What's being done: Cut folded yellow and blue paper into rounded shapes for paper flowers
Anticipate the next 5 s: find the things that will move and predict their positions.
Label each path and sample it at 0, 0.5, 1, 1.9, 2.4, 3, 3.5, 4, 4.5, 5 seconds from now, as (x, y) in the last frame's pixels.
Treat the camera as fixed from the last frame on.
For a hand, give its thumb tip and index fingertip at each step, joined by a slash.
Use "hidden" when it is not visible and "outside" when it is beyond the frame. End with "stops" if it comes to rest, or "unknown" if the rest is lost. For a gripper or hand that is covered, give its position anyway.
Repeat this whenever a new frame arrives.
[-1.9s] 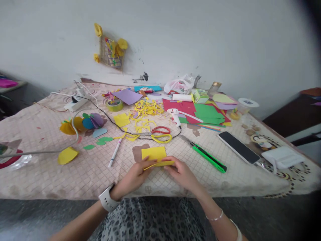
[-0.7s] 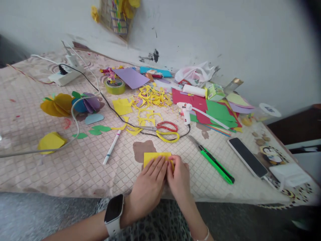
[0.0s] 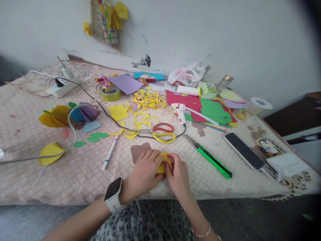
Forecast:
folded yellow paper stack: (162, 163) (163, 163) (161, 165) (164, 159) (165, 171) (166, 166) (166, 172) (163, 171) (167, 162) (179, 191)
left hand: (161, 172)/(164, 162) (165, 174)/(164, 163) (161, 173)/(162, 157) (163, 166)/(162, 163) (174, 182)/(180, 166) (179, 177)/(183, 170) (173, 164)/(180, 150) (161, 153)/(171, 141) (174, 165)/(181, 163) (190, 196)/(195, 189)
right hand: (167, 161)/(166, 157) (169, 162)/(169, 158) (164, 165)/(168, 166) (165, 173)/(165, 156) (160, 175)/(152, 169) (158, 173)/(152, 165) (161, 174)/(157, 161) (162, 174)/(161, 177) (173, 172)/(170, 173) (177, 169)/(170, 179)

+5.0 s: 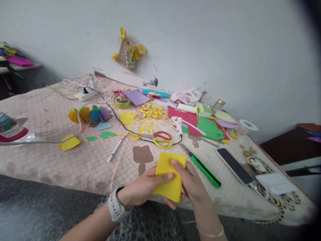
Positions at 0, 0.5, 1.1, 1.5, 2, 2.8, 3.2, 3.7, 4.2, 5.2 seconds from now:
folded yellow paper stack: (170, 177) (166, 177) (169, 184) (167, 173) (168, 162) (171, 178) (169, 173) (169, 160) (164, 160) (169, 185)
left hand: (177, 176)/(182, 177) (175, 173)/(177, 178) (177, 174)/(183, 182) (173, 168)/(172, 172) (174, 164)/(177, 167) (178, 164)/(182, 173) (175, 170)/(184, 176) (167, 159)/(169, 162) (161, 152)/(164, 154) (171, 168)/(172, 167)
right hand: (169, 159)/(164, 171) (164, 160)/(159, 148) (167, 158)/(159, 161) (169, 157)/(160, 156) (160, 159)/(160, 146) (168, 156)/(166, 160) (169, 153)/(167, 156) (178, 148)/(175, 150) (178, 153)/(174, 156) (157, 159)/(151, 157)

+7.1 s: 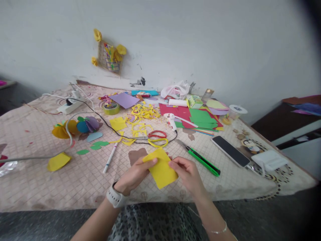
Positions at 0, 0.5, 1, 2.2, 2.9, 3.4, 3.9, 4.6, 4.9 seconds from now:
folded yellow paper stack: (160, 168) (166, 184) (170, 181) (149, 167) (148, 166) (154, 172) stops
green and black utility knife: (200, 159) (200, 159) (200, 159) (196, 157) (186, 170) (184, 188) (181, 194) (181, 199) (179, 197)
left hand: (158, 158)/(166, 154) (163, 172)/(162, 178) (144, 161)/(142, 167) (150, 180)/(150, 153) (148, 177)/(145, 159) (155, 184)/(164, 166) (158, 182)/(171, 179) stops
right hand: (169, 162)/(170, 170) (165, 175)/(168, 182) (173, 175)/(176, 181) (198, 160)/(197, 155) (193, 178)/(187, 168) (192, 197)/(186, 187) (188, 206)/(180, 194) (189, 215)/(178, 195) (186, 213)/(176, 194)

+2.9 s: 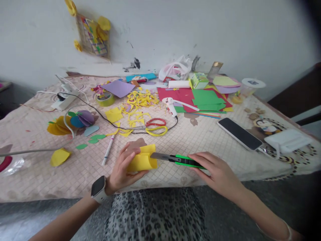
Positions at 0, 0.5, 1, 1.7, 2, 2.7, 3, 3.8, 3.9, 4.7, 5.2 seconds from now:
folded yellow paper stack: (142, 159) (151, 162) (152, 160) (152, 160) (152, 160) (152, 161) (155, 156) (165, 163) (165, 163) (166, 162) (163, 164)
green and black utility knife: (184, 161) (182, 178) (180, 184) (180, 189) (177, 188) (174, 192) (193, 191) (188, 187) (188, 186) (211, 191) (211, 188)
left hand: (145, 168)/(136, 153) (153, 174)/(162, 156) (157, 172)/(170, 168) (157, 173)/(170, 168) (157, 173)/(170, 168) (157, 173)/(169, 167) (175, 173)/(186, 163) (155, 175)/(168, 166) (155, 174)/(168, 166) (164, 178)/(172, 150) (159, 174)/(168, 146)
right hand: (193, 167)/(187, 157) (193, 184)/(186, 175) (188, 193)/(181, 181) (190, 201)/(178, 182) (186, 199)/(176, 182) (181, 202)/(172, 183) (196, 200)/(186, 182) (190, 197)/(181, 179) (191, 197)/(182, 179) (215, 203)/(206, 184) (215, 199)/(206, 181)

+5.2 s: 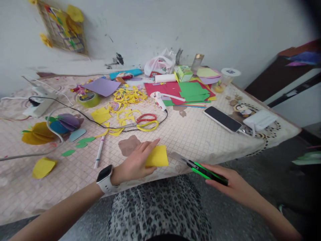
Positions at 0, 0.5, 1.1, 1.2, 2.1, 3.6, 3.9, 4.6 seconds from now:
folded yellow paper stack: (156, 157) (157, 160) (156, 159) (156, 159) (154, 159) (156, 161) (160, 160) (145, 158)
green and black utility knife: (202, 170) (194, 170) (184, 177) (183, 177) (164, 182) (197, 146) (190, 129) (193, 140)
left hand: (154, 167)/(160, 139) (151, 169)/(154, 156) (146, 169)/(158, 158) (142, 166)/(155, 159) (141, 166)/(153, 160) (156, 173)/(156, 156) (163, 172)/(159, 156) (139, 159)/(149, 153)
right hand: (206, 180)/(197, 165) (199, 179)/(186, 163) (186, 186)/(177, 171) (186, 187)/(177, 171) (170, 188)/(163, 174) (200, 152)/(198, 145) (192, 130)/(193, 123) (147, 126)/(142, 121)

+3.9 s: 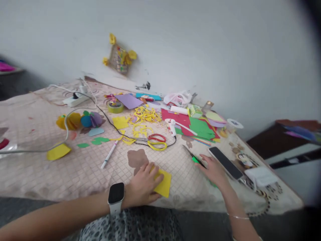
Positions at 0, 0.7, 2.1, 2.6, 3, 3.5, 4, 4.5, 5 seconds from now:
folded yellow paper stack: (161, 182) (151, 174) hidden hidden hidden (167, 186) (165, 188) (166, 191) (165, 195)
green and black utility knife: (197, 161) (202, 170) stops
scissors with red and yellow handles: (152, 141) (152, 143) (150, 163) stops
looped yellow paper scrap: (140, 131) (140, 131) (136, 130) (145, 127) hidden hidden hidden hidden hidden
angular yellow paper scrap: (128, 141) (128, 141) (128, 141) (131, 145) (139, 122) hidden hidden hidden hidden
thin yellow paper scrap: (116, 139) (116, 139) (116, 139) (116, 139) (116, 139) (118, 139) (133, 127) hidden hidden
left hand: (162, 197)/(162, 178) (145, 173)/(156, 171) unknown
right hand: (197, 163)/(198, 156) (157, 145)/(154, 139) (138, 131)/(139, 129) (141, 153)/(137, 151) (143, 126)/(145, 125) (123, 131)/(124, 129) (138, 127)/(139, 126) (152, 149)/(153, 150) (155, 169)/(153, 159)

